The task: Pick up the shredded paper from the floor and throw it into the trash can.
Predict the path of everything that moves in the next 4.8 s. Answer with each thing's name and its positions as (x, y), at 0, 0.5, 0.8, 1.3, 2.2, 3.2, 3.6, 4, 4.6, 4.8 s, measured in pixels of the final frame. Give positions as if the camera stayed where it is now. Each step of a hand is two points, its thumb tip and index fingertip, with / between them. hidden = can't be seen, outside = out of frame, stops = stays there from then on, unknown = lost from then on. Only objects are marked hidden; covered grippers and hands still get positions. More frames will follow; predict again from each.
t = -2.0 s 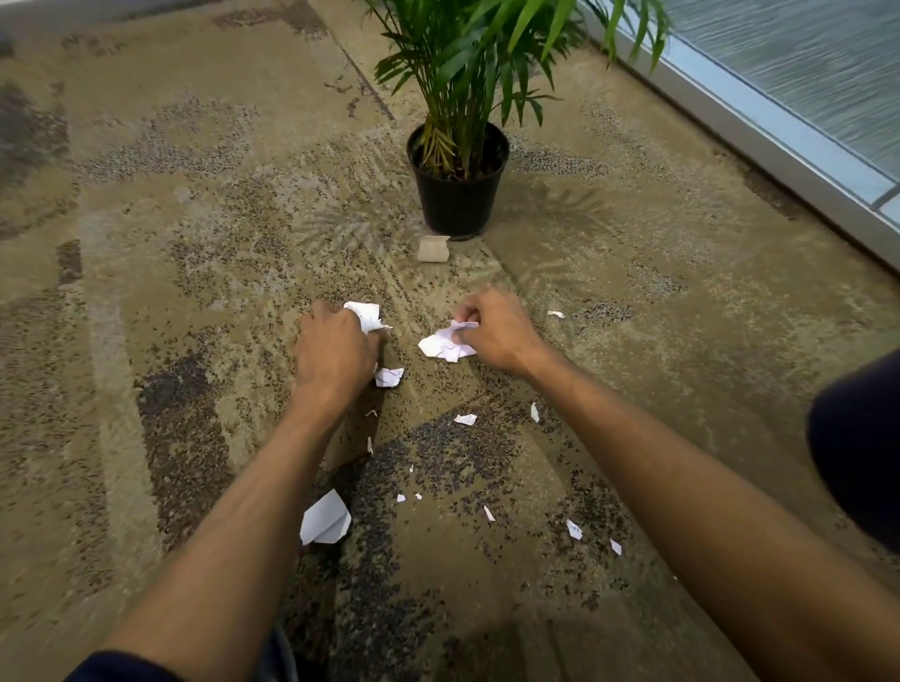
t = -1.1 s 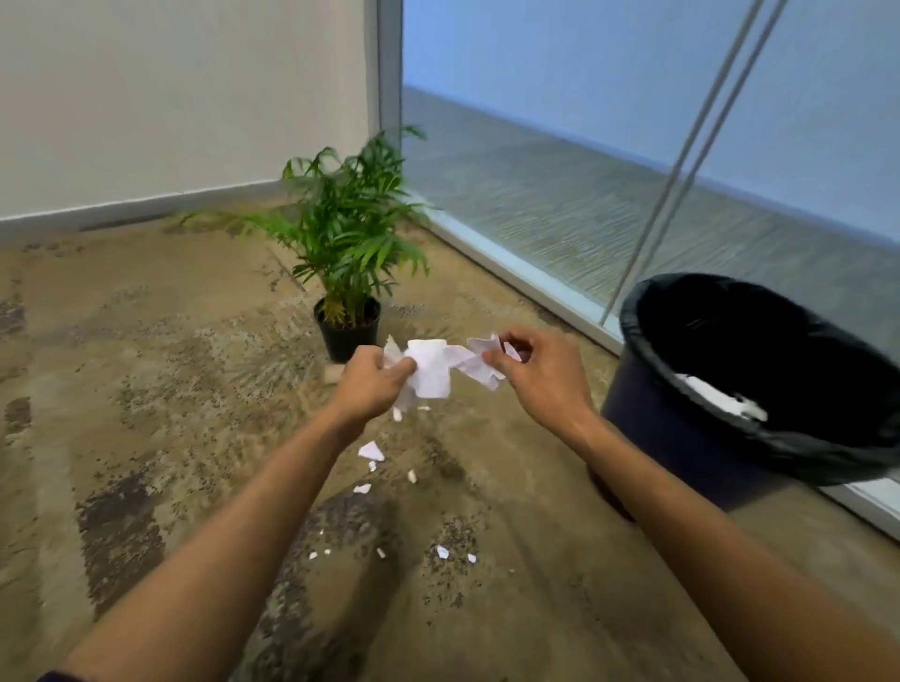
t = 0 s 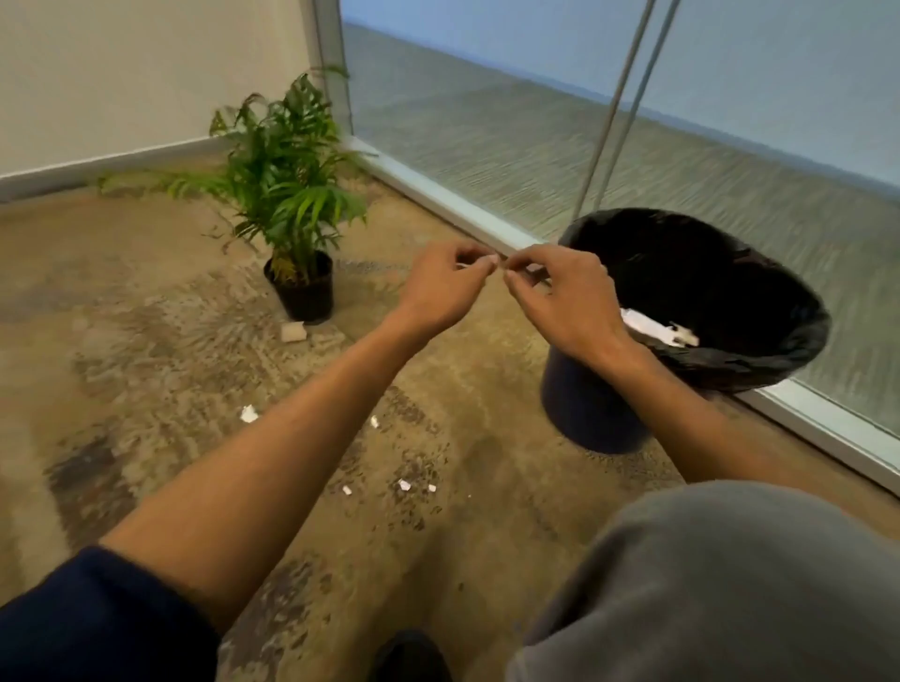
large folded white paper piece: hidden (224, 524) (245, 515) (280, 495) (291, 480) (275, 465) (276, 473) (260, 455) (275, 417) (313, 369)
triangular white paper scrap: (332, 401) (332, 401) (332, 401) (332, 401) (332, 401) (332, 401) (332, 401) (328, 401) (346, 408) (379, 365)
small white paper scrap: (404, 485) (404, 485) (404, 485) (404, 485) (430, 481) hidden hidden hidden hidden hidden
left hand: (494, 258)/(504, 267) (217, 530)/(207, 530) (248, 524)/(226, 528) (270, 502)/(265, 504) (279, 486)/(284, 482) (264, 472)/(270, 457) (262, 470)/(266, 464) (255, 433)/(254, 422) (272, 425)/(275, 424) (318, 376)/(310, 375)
right hand: (510, 269)/(506, 263) (345, 476)/(338, 465) (344, 492)/(340, 484) (392, 463)/(391, 467) (439, 475)/(437, 470) (334, 434)/(335, 428) (321, 434)/(327, 430) (326, 404)/(328, 398) (344, 403)/(342, 403) (372, 361)/(375, 356)

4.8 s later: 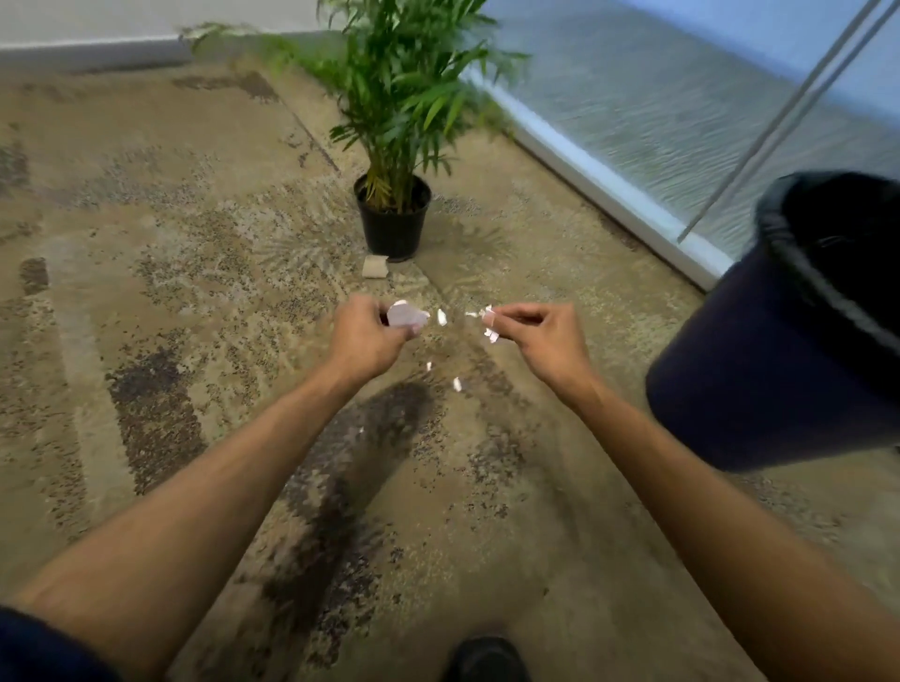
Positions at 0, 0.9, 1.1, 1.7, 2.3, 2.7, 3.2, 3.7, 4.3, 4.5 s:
left hand: (418, 325)/(409, 322) outside (882, 230)/(898, 241) (373, 362)/(381, 353) (328, 401)/(338, 394) (321, 405)/(327, 395) (330, 403)/(338, 398) (323, 389)/(324, 377) (332, 407)/(339, 396) (340, 408)/(345, 404)
right hand: (487, 318)/(488, 312) outside outside (485, 338)/(476, 328) (453, 377)/(446, 372) (442, 369)/(437, 360) (437, 360)/(433, 355) (429, 366)/(426, 358) (354, 354)/(352, 350) (345, 354)/(346, 357)

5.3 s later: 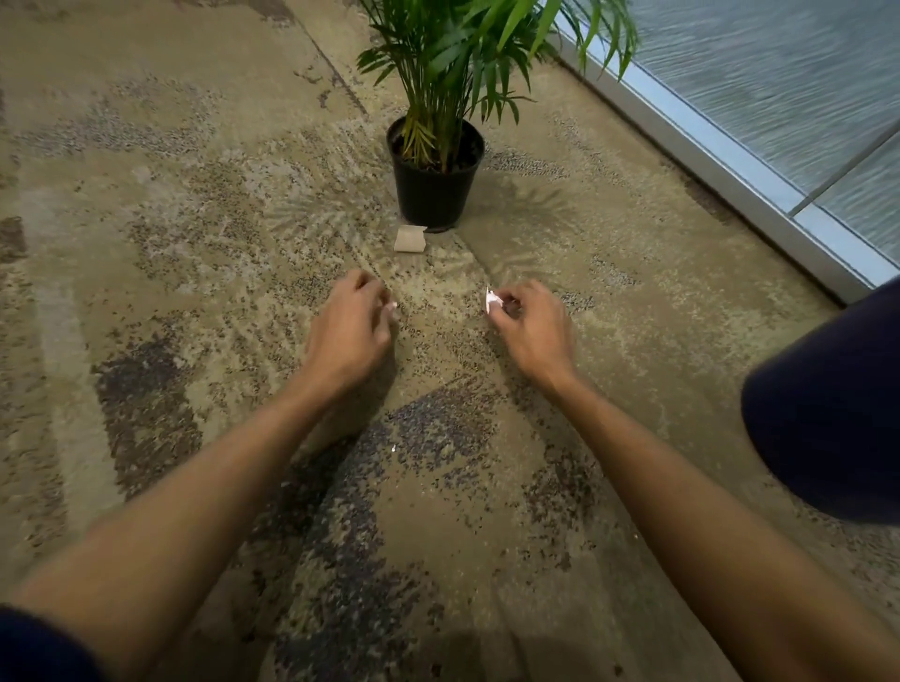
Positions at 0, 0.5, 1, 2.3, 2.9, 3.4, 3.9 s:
crumpled white paper scrap: (494, 301) (483, 306) (532, 300) (605, 340) outside hidden hidden
brown cardboard scrap: (409, 239) (414, 237) (372, 361) (454, 395) outside hidden hidden
left hand: (395, 302)/(395, 295) (407, 252)/(411, 251) (369, 384)/(372, 378) (455, 412)/(461, 411) outside outside outside
right hand: (487, 304)/(491, 294) (485, 314)/(485, 303) (528, 301)/(528, 285) (605, 334)/(602, 340) outside outside outside

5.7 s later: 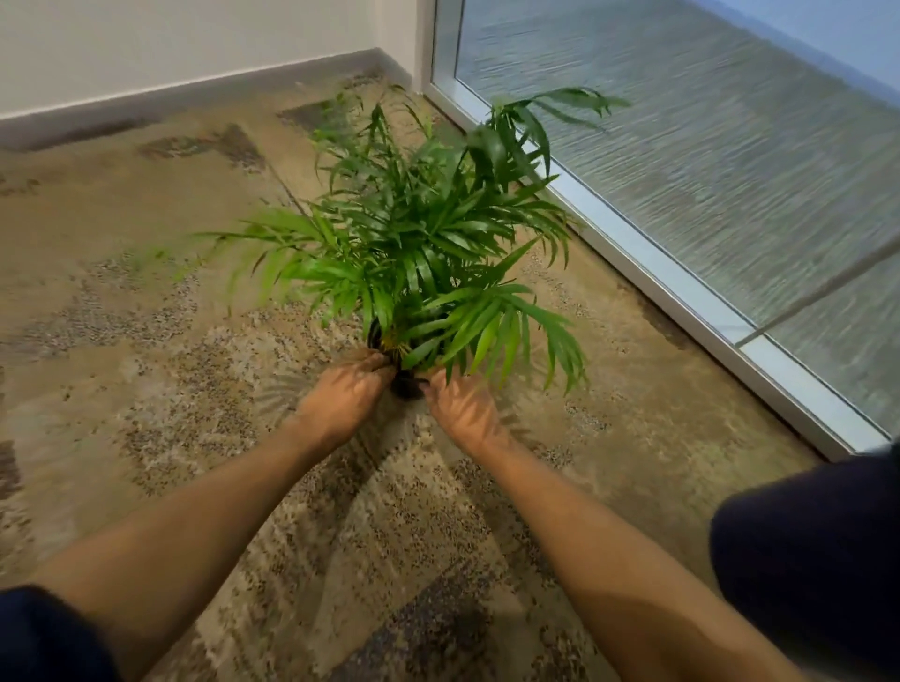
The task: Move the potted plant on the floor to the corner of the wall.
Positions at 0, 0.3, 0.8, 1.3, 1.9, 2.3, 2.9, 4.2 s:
potted palm plant: (415, 312) (424, 304) hidden hidden hidden hidden outside outside
right hand: (424, 401)/(451, 384) (440, 378)/(435, 369) unknown

